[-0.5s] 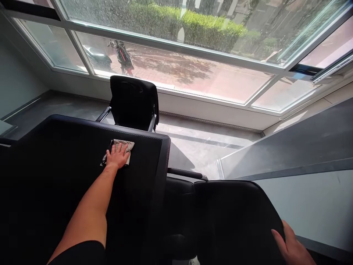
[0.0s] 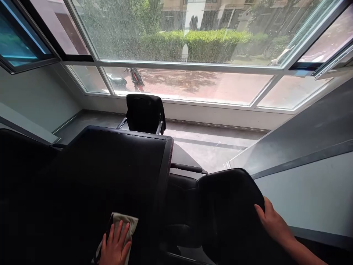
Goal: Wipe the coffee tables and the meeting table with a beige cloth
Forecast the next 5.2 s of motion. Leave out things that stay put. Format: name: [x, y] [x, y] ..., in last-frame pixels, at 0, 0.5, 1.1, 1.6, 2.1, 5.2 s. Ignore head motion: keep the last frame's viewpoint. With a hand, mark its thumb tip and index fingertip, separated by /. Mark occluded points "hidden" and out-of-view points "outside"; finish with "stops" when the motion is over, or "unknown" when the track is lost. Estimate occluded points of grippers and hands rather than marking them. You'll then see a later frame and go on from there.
beige cloth with black trim: [119, 234] [139, 229] [166, 139] [162, 164] outside [149, 138]
left hand: [127, 241]/[129, 225] [147, 237]/[149, 221] [175, 142]/[173, 136] [170, 171]/[172, 163] outside/[144, 260] [158, 136]/[155, 133]

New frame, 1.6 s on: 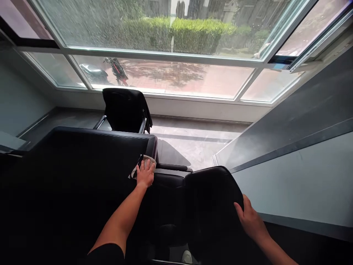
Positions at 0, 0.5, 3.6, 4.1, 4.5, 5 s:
beige cloth with black trim: [143, 166] outside [130, 139] [127, 153] [111, 191] outside
left hand: [152, 173]/[154, 164] outside [139, 135]/[136, 132] [136, 154]/[136, 147] [123, 192]/[123, 181] outside

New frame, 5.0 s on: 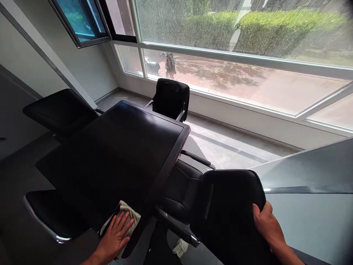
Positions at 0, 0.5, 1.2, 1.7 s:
beige cloth with black trim: [121, 225] [153, 184] [183, 129] [164, 163]
left hand: [128, 233]/[134, 219] [160, 194]/[165, 183] [190, 134]/[191, 129] [169, 173]/[175, 163]

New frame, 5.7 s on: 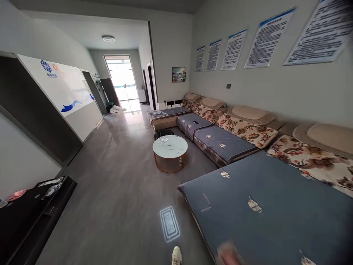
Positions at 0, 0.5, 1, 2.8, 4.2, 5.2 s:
beige cloth with black trim: hidden [176, 155] [171, 141] [178, 149] [183, 145] [177, 145]

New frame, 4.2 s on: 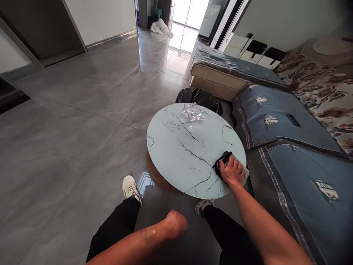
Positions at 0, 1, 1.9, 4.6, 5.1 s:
beige cloth with black trim: [231, 168] [215, 154] [180, 135] [167, 125] [202, 135]
left hand: [181, 234]/[182, 234] [178, 221]/[180, 221] [188, 235]/[191, 234] unknown
right hand: [223, 161]/[233, 159] [205, 151]/[214, 146] [173, 132]/[180, 126] [157, 125]/[161, 118] [194, 134]/[197, 127]

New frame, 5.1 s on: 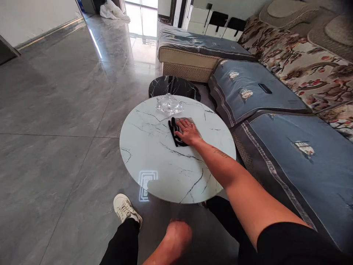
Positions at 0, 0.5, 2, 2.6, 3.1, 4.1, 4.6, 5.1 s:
beige cloth with black trim: [183, 131] [225, 135] [140, 126] [132, 137] [167, 134] [206, 155] [129, 157] [146, 163]
left hand: [185, 242]/[186, 241] [185, 241]/[188, 240] [194, 238]/[194, 233] [190, 240]/[191, 240] [187, 240]/[189, 238] [189, 257]/[191, 246] unknown
right hand: [175, 131]/[177, 122] [220, 130]/[226, 127] [127, 128]/[131, 118] [112, 139]/[118, 126] [154, 135]/[158, 124] [196, 148]/[203, 141] [109, 161]/[118, 145] [131, 170]/[134, 152]

